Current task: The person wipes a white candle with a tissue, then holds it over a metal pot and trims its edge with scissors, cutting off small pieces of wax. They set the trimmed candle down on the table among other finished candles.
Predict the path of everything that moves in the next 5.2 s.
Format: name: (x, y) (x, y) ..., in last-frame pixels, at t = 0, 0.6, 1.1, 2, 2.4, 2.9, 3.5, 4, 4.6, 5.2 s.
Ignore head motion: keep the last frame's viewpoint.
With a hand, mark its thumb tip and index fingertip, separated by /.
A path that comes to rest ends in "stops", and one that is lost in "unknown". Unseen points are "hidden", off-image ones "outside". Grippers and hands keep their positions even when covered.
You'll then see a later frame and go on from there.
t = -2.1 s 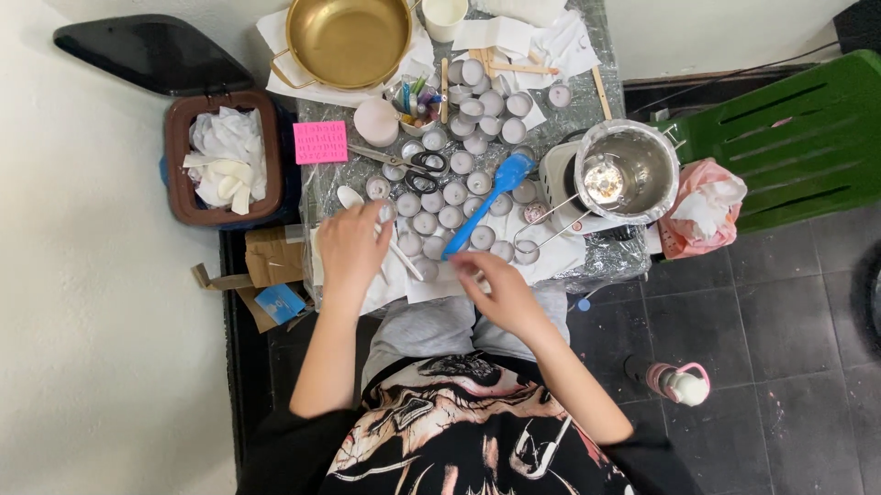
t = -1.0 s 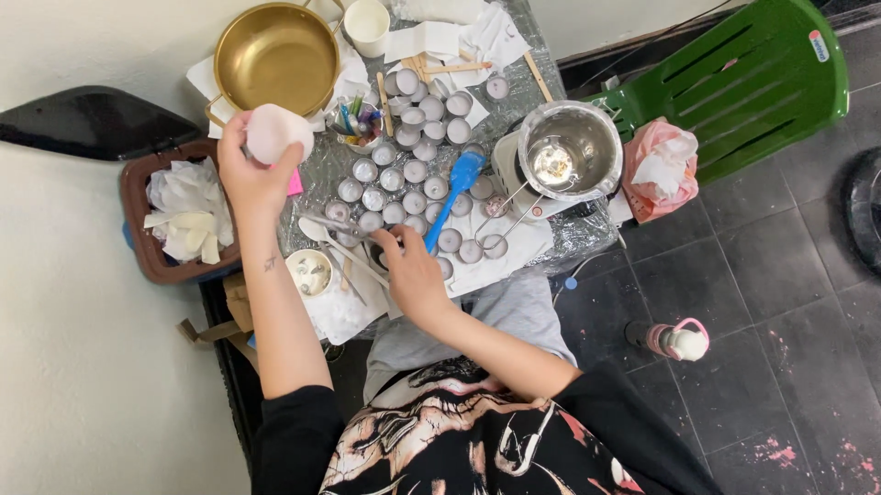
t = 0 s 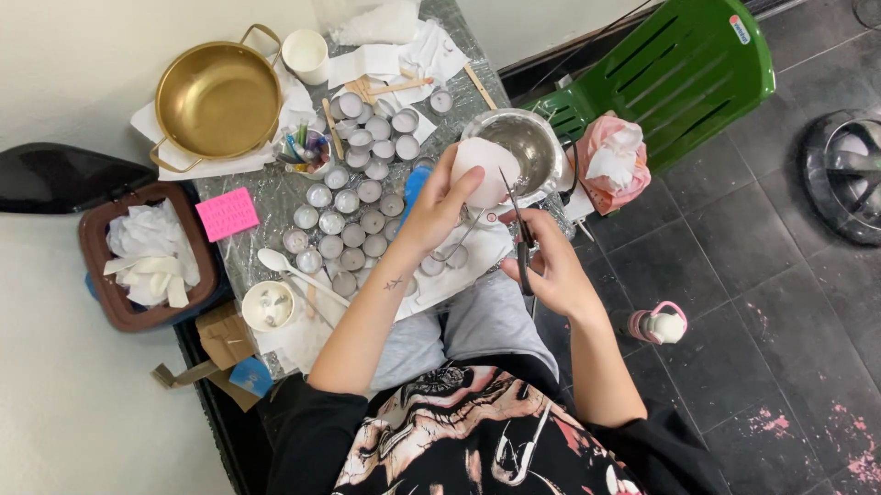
white wax candle: (486, 172) (484, 155) (498, 141) (507, 142) (503, 142) (499, 145) (507, 143) (523, 151) (513, 148) (504, 144)
black-handled scissors: (520, 227) (520, 227) (527, 221) (530, 219) (531, 219) (537, 223) (532, 225) (540, 208) (533, 201) (536, 201)
left hand: (477, 172)/(482, 148) (492, 157)/(481, 129) (515, 164)/(487, 107) (522, 174)/(503, 106) (516, 174)/(505, 106) (509, 179)/(506, 117) (521, 186)/(498, 104) (545, 193)/(508, 116) (531, 186)/(502, 113) (519, 183)/(503, 112)
right hand: (501, 264)/(512, 217) (501, 253)/(502, 250) (511, 242)/(506, 245) (515, 237)/(513, 249) (518, 238)/(514, 248) (527, 244)/(523, 254) (517, 245)/(514, 246) (517, 222)/(514, 228) (518, 217)/(519, 235) (521, 215)/(519, 235)

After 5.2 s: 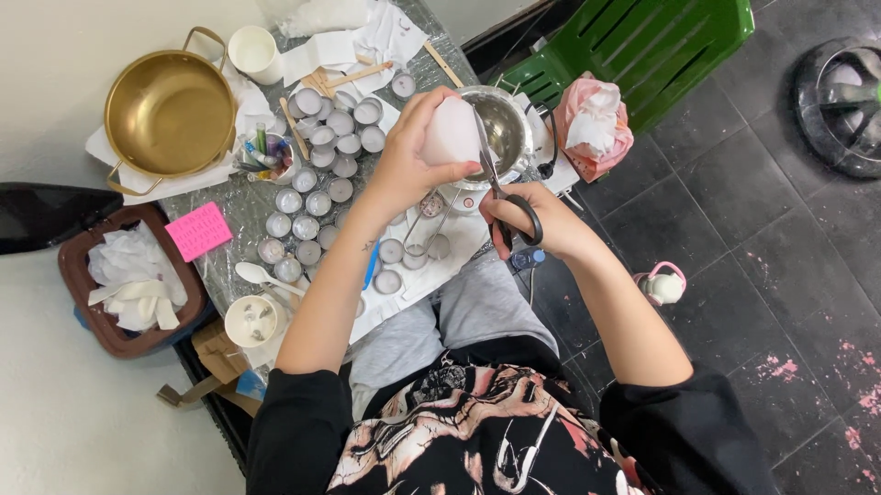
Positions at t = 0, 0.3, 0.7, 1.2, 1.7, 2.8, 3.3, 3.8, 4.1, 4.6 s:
white wax candle: (453, 133) (446, 131) (446, 123) (463, 138) (457, 152) (461, 144) (468, 147) (468, 140) (455, 122) (441, 133)
black-handled scissors: (498, 188) (497, 188) (502, 188) (504, 175) (496, 188) (500, 184) (516, 168) (503, 179) (531, 157) (544, 162)
left hand: (479, 170)/(453, 94) (468, 164)/(450, 94) (459, 156)/(464, 101) (493, 172)/(443, 99) (484, 184)/(449, 116) (488, 179)/(464, 109) (459, 184)/(489, 114) (482, 177)/(470, 99) (484, 152)/(441, 80) (429, 133)/(436, 101)
right hand: (486, 204)/(487, 225) (489, 206)/(493, 227) (496, 210)/(499, 227) (482, 200)/(484, 194) (476, 208)/(488, 227) (492, 197)/(495, 218) (518, 157)/(512, 206) (496, 174)/(507, 208) (532, 156)/(525, 200) (543, 172)/(520, 192)

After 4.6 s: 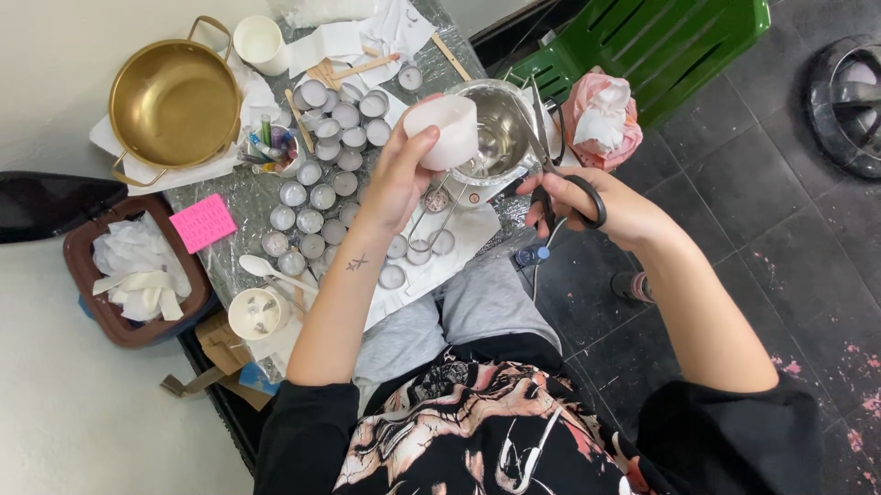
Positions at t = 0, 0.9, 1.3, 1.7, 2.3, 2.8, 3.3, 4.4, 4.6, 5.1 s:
black-handled scissors: (548, 162) (534, 167) (562, 185) (548, 182) (548, 173) (563, 191) (492, 200) (491, 198) (490, 201) (508, 191)
left hand: (431, 132)/(438, 99) (491, 162)/(446, 86) (479, 159)/(432, 87) (465, 158)/(418, 89) (468, 162)/(421, 92) (470, 169)/(423, 96) (479, 190)/(442, 103) (481, 170)/(436, 97) (476, 169)/(440, 105) (490, 167)/(434, 101)
right hand: (547, 173)/(523, 193) (512, 193)/(517, 190) (539, 187)/(547, 186) (521, 188)/(529, 186) (516, 187)/(536, 181) (545, 202)/(542, 187) (473, 221)/(466, 215) (469, 220)/(478, 225) (469, 223)/(479, 224) (486, 234)/(501, 212)

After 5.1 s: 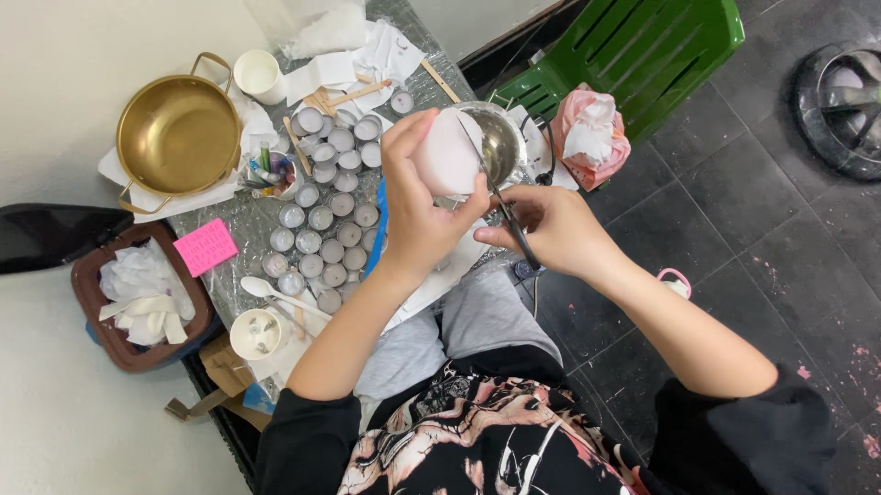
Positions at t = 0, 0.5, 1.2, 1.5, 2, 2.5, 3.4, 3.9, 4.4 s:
white wax candle: (449, 153) (467, 163) (456, 162) (454, 152) (450, 146) (449, 142) (455, 145) (455, 154) (451, 156)
black-handled scissors: (500, 199) (502, 219) (492, 224) (493, 222) (494, 220) (501, 217) (509, 204) (499, 204) (494, 210)
left hand: (481, 177)/(424, 117) (492, 185)/(455, 124) (476, 175)/(452, 127) (478, 164)/(456, 125) (473, 150)/(452, 129) (455, 120)/(450, 133) (488, 172)/(426, 102) (485, 180)/(434, 112) (478, 178)/(437, 116)
right hand: (480, 241)/(494, 220) (487, 240)/(494, 248) (475, 243)/(489, 250) (477, 240)/(495, 248) (479, 239)/(500, 245) (486, 239)/(513, 241) (489, 240)/(514, 222) (485, 226)/(494, 229) (479, 228)/(488, 246)

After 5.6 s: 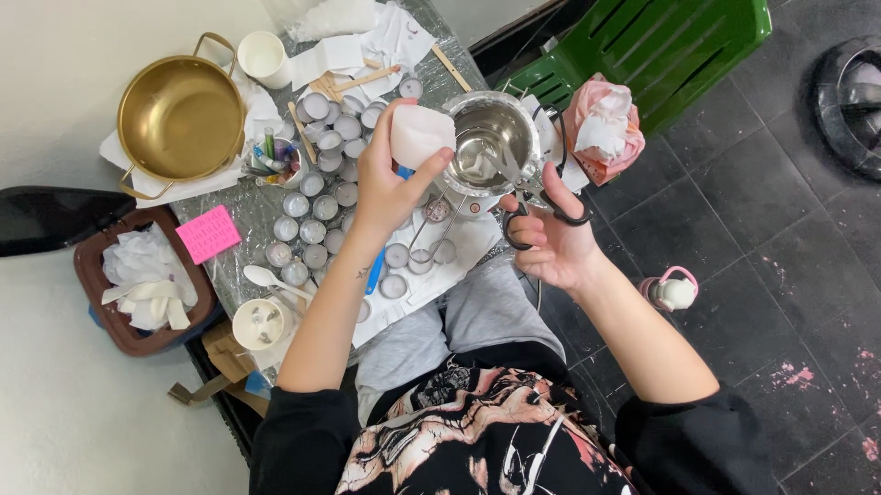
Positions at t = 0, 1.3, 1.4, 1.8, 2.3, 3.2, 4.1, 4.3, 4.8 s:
white wax candle: (421, 138) (459, 140) (458, 139) (408, 138) (422, 143) (471, 164) (461, 156) (451, 159) (383, 146)
black-handled scissors: (524, 187) (527, 184) (528, 182) (569, 197) (539, 206) (509, 208) (500, 202) (493, 201) (566, 215)
left hand: (447, 154)/(416, 103) (465, 145)/(459, 109) (467, 145)/(458, 108) (436, 171)/(391, 91) (411, 145)/(423, 108) (498, 210)/(465, 121) (492, 194)/(460, 114) (485, 196)/(448, 116) (405, 169)/(364, 119)
right hand: (555, 165)/(517, 206) (566, 158)/(521, 205) (568, 156)/(521, 204) (592, 197)/(546, 225) (530, 224)/(508, 220) (490, 231)/(485, 226) (475, 225)/(485, 235) (477, 230)/(484, 228) (527, 252)/(532, 206)

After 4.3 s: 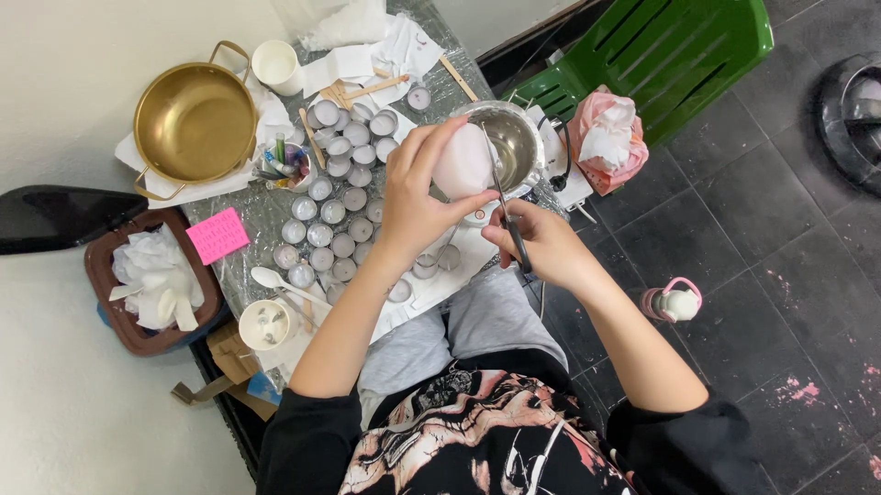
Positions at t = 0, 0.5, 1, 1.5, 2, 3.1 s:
white wax candle: (463, 161) (396, 148) (256, 215) (268, 208) stops
black-handled scissors: (502, 203) (574, 218) (418, 352) (353, 281) (197, 323) (237, 246)
left hand: (496, 198)/(462, 119) (418, 170)/(379, 121) (280, 231)/(232, 199) (370, 322)/(330, 270) (233, 318)/(186, 305) (266, 291)/(230, 271)
right hand: (486, 232)/(493, 230) (535, 254)/(540, 209) (418, 396)/(377, 314) (361, 314)/(361, 280) (404, 304)/(396, 288) (451, 283)/(452, 280)

